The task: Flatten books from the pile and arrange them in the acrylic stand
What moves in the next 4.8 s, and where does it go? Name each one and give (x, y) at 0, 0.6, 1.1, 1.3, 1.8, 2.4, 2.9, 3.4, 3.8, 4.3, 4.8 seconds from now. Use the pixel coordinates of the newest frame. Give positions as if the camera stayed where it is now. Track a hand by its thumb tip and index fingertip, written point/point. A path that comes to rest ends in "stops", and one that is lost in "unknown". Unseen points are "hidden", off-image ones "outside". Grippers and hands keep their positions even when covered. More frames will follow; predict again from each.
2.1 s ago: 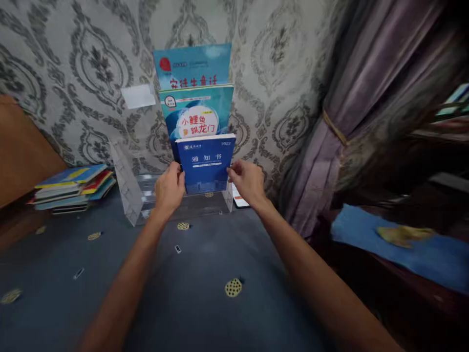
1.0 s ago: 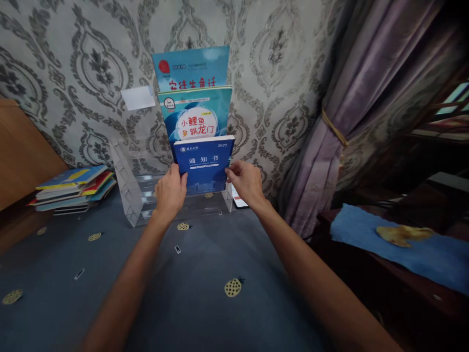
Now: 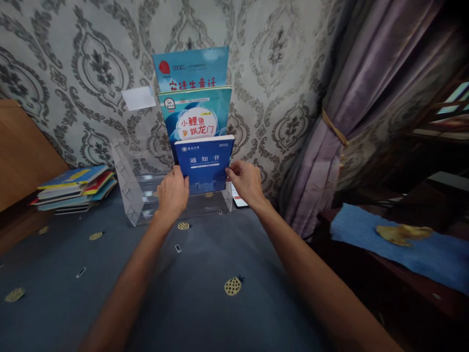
left hand: (185, 177)/(181, 174) (186, 179)/(182, 174) (187, 180)/(181, 173) (186, 181)/(181, 172) (186, 182)/(180, 171) (173, 197)/(176, 181) (107, 194)/(113, 188) unknown
right hand: (226, 170)/(226, 172) (227, 169)/(226, 171) (228, 169)/(226, 172) (228, 169)/(226, 172) (227, 171)/(226, 170) (220, 214)/(215, 208) (214, 228)/(209, 226) stops

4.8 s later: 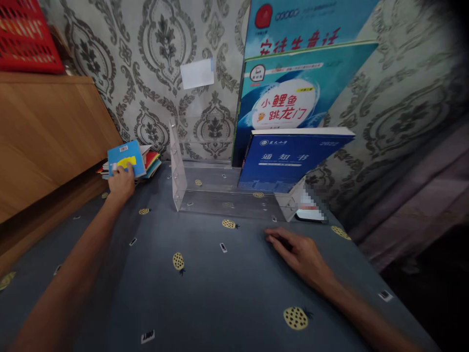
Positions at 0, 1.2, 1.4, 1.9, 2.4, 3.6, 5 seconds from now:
light blue book with yellow heart: (126, 160) (126, 188) (128, 194) (137, 208) (139, 210) (151, 217) (191, 242)
left hand: (132, 179)/(129, 164) (130, 208)/(129, 191) (131, 212)/(132, 196) (138, 226)/(143, 212) (140, 195)/(138, 192) (136, 202)/(136, 201) (168, 218)/(164, 216)

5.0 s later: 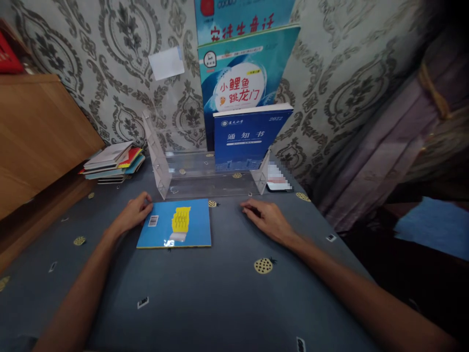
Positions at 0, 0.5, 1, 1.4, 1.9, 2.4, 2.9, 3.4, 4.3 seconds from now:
light blue book with yellow heart: (177, 223) (204, 229) (235, 243) (259, 261) (271, 260) stops
left hand: (155, 205)/(151, 205) (176, 212)/(177, 210) (202, 226)/(206, 212) (231, 221)/(235, 211) (227, 222)/(237, 219) (238, 226)/(248, 221) (230, 223)/(234, 223) stops
right hand: (245, 209)/(239, 208) (246, 207)/(240, 206) (249, 203)/(250, 213) (250, 205)/(245, 205) (252, 206)/(248, 207) (258, 201)/(255, 203) (235, 232)/(227, 213) (256, 214)/(251, 204) (264, 217)/(258, 203)

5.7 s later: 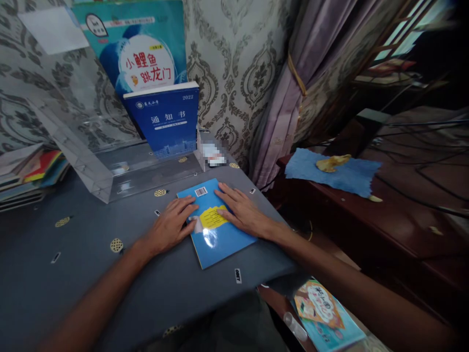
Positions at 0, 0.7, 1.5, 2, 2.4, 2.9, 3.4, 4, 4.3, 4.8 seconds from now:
light blue book with yellow heart: (215, 220) (214, 219) (214, 219) (214, 219) (214, 219) (214, 219) (226, 212) (221, 206) (219, 216) (221, 214)
left hand: (194, 219)/(200, 209) (179, 205)/(186, 195) (183, 207)/(189, 198) (183, 208)/(191, 201) (183, 224)/(199, 215) (190, 230)/(211, 228) (201, 217)/(211, 209) (201, 191)/(195, 188) (198, 204)/(188, 200) (193, 201)/(193, 192)
right hand: (217, 210)/(212, 191) (198, 244)/(189, 228) (212, 226)/(203, 207) (223, 253)/(208, 234) (236, 250)/(222, 230) (234, 257)/(223, 230) (255, 234)/(242, 212) (236, 190)/(227, 188) (223, 198)/(229, 202) (226, 194)/(230, 197)

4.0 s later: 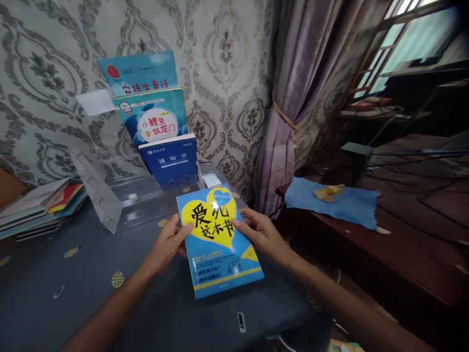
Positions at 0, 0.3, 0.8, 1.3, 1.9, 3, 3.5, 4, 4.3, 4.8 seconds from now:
light blue book with yellow heart: (218, 238) (217, 248) (221, 247) (217, 245) stops
left hand: (198, 223)/(195, 219) (198, 235)/(189, 230) (194, 231)/(194, 222) (194, 233)/(195, 225) (193, 233)/(194, 224) (193, 233)/(195, 224) (193, 233)/(195, 224) (192, 233)/(194, 224) (197, 242)/(202, 238) (212, 266)/(211, 267)
right hand: (230, 222)/(224, 219) (221, 230)/(228, 233) (225, 225)/(230, 228) (201, 223)/(191, 218) (216, 211)/(209, 211) (247, 253)/(237, 250) (206, 302)/(194, 300) (246, 272)/(230, 264) (242, 264)/(227, 256) (202, 246)/(189, 243)

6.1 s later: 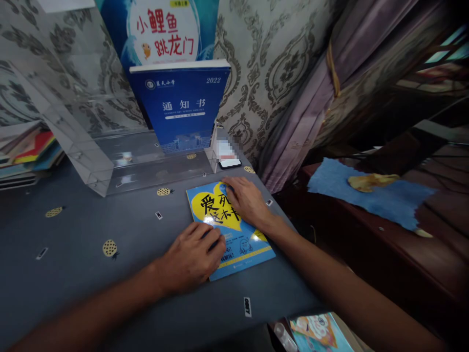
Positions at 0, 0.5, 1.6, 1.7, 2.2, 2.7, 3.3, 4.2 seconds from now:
left hand: (222, 251)/(224, 243) (190, 203)/(187, 188) (193, 196)/(184, 182) (196, 199)/(190, 189) (212, 216)/(198, 197) (212, 214)/(199, 196) (199, 212)/(188, 189) (218, 237)/(227, 222)
right hand: (227, 188)/(219, 182) (226, 188)/(219, 183) (227, 188)/(218, 180) (228, 188)/(219, 179) (228, 188)/(220, 178) (230, 188)/(221, 177) (240, 184)/(232, 177) (239, 186)/(231, 180)

